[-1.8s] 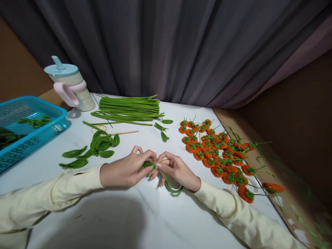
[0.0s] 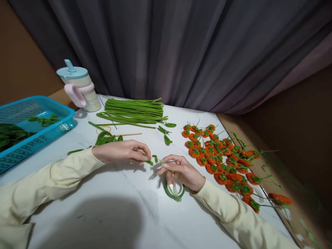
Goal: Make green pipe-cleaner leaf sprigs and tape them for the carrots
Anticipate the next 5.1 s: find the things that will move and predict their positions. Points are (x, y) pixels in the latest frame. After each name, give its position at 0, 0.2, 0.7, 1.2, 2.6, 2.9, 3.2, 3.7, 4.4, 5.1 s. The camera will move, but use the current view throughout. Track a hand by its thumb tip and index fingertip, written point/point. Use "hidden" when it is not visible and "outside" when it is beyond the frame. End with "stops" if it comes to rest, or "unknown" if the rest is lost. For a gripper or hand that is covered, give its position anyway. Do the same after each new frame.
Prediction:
green pipe-cleaner leaf: (149, 162) (148, 155) (150, 160) (159, 158) (160, 161) (158, 163) (157, 164) (162, 163) (157, 165) (161, 162)
left hand: (152, 158)/(151, 162) (152, 158)/(154, 154) (154, 163)/(156, 157) (152, 164)/(159, 165) (152, 164)/(164, 163) (155, 160)/(160, 162) (157, 160)/(159, 164) (154, 164)/(164, 161) (160, 162)/(160, 166) (153, 164)/(164, 162)

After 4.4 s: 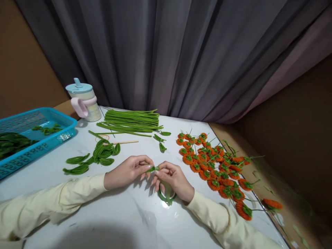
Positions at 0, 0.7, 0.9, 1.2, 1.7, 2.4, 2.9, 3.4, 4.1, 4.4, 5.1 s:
green pipe-cleaner leaf: (151, 169) (154, 167) (156, 167) (152, 170) (151, 170) (149, 174) (150, 170) (144, 179) (144, 174) (144, 178) (142, 186)
left hand: (153, 166)/(154, 171) (148, 168)/(157, 166) (145, 168)/(157, 168) (149, 167)/(154, 170) (154, 167)/(153, 171) (155, 171)/(153, 174) (157, 173)/(156, 168) (154, 174)/(152, 180) (153, 163)/(152, 168) (149, 177)/(151, 182) (151, 183)/(148, 187)
right hand: (156, 171)/(158, 174) (158, 167)/(158, 169) (159, 167)/(158, 169) (157, 170)/(158, 172) (158, 171)/(158, 170) (156, 175)/(157, 172) (157, 173)/(157, 173) (155, 176)/(154, 179) (157, 181)/(150, 183) (154, 176)/(153, 181) (158, 184)/(151, 185)

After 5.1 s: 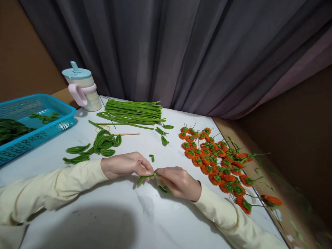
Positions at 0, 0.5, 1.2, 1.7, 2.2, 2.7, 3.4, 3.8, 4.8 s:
green pipe-cleaner leaf: (144, 178) (143, 178) (141, 178) (140, 182) (147, 163) (146, 165) (145, 168) (153, 177) (145, 179)
left hand: (154, 176)/(150, 180) (153, 171)/(153, 176) (156, 175)/(152, 181) (157, 179)/(151, 188) (158, 189)/(155, 179) (155, 171)/(150, 182) (157, 170)/(148, 179) (162, 177)/(150, 181) (162, 163)/(151, 181)
right hand: (161, 177)/(154, 178) (158, 174)/(156, 179) (158, 178)/(156, 184) (158, 180)/(157, 185) (158, 181)/(161, 190) (154, 179)/(151, 183) (153, 176)/(154, 182) (155, 181)/(157, 186) (165, 175)/(158, 181)

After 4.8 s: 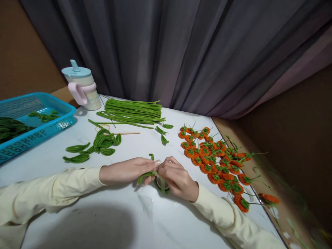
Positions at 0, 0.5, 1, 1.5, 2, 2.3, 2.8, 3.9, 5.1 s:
green floral tape roll: (163, 184) (162, 182) (163, 183) (162, 184) (161, 177) (160, 176) (160, 175) (164, 178) (163, 188)
green pipe-cleaner leaf: (145, 177) (144, 176) (143, 174) (140, 181) (136, 178) (133, 176) (129, 172) (156, 132) (155, 132)
left hand: (162, 162)/(151, 179) (157, 162)/(154, 172) (161, 166)/(152, 174) (161, 169)/(149, 179) (152, 189)/(143, 201) (148, 203)/(142, 211) (149, 158)/(142, 173) (164, 129)/(162, 128) (156, 173)/(145, 188)
right hand: (164, 174)/(157, 180) (158, 165)/(156, 170) (155, 173)/(156, 180) (155, 175)/(152, 183) (156, 196)/(155, 202) (161, 209)/(159, 216) (165, 194)/(158, 201) (163, 192)/(154, 197) (157, 179)/(153, 186)

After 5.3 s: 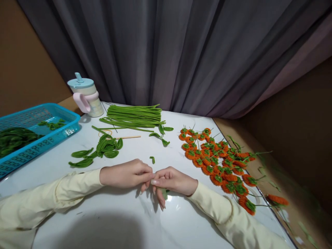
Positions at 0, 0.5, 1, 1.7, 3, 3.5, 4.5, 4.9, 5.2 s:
green floral tape roll: (163, 190) (165, 186) (163, 189) (165, 193) (162, 200) (164, 199) (166, 189) stops
green pipe-cleaner leaf: hidden hidden hidden hidden (115, 146) (136, 153) (150, 172) (151, 175) (152, 176)
left hand: (156, 176)/(144, 189) (128, 169)/(120, 176) (122, 171)/(131, 176) (126, 179)/(127, 178) (124, 150)/(124, 151) (139, 157)/(151, 144) (143, 175)/(143, 181) (146, 185)/(147, 190) (147, 188)/(146, 190)
right hand: (155, 181)/(154, 191) (161, 205)/(159, 214) (159, 201)/(158, 211) (159, 198)/(154, 206) (157, 201)/(159, 202) (158, 199)/(159, 201) (158, 180)/(156, 188) (156, 177)/(155, 188) (156, 178)/(156, 185)

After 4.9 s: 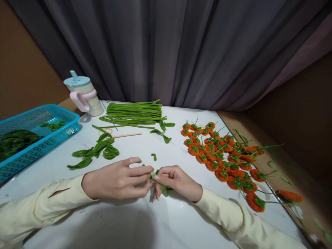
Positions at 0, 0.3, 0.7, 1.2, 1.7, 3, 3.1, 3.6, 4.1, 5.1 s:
green floral tape roll: (166, 187) (166, 188) (166, 188) (166, 188) (166, 187) (165, 189) (165, 188) (165, 188) (165, 187) (163, 176)
green pipe-cleaner leaf: (151, 173) (151, 174) (156, 175) (156, 175) (152, 171) (150, 182) (150, 182) (155, 176) (156, 175) (145, 188)
left hand: (145, 184)/(147, 189) (146, 187)/(146, 189) (146, 180)/(150, 180) (144, 182)/(151, 181) (145, 178)/(155, 177) (154, 178)/(153, 183) (154, 176)/(152, 181) (152, 172)/(152, 177) (150, 171)/(152, 177) (154, 185)/(149, 190)
right hand: (156, 176)/(156, 187) (156, 177)/(157, 183) (156, 179)/(155, 183) (156, 180)/(156, 183) (157, 177)/(157, 182) (157, 182)/(157, 181) (158, 180)/(157, 179) (158, 177)/(158, 175) (158, 177)/(158, 175) (160, 189)/(154, 193)

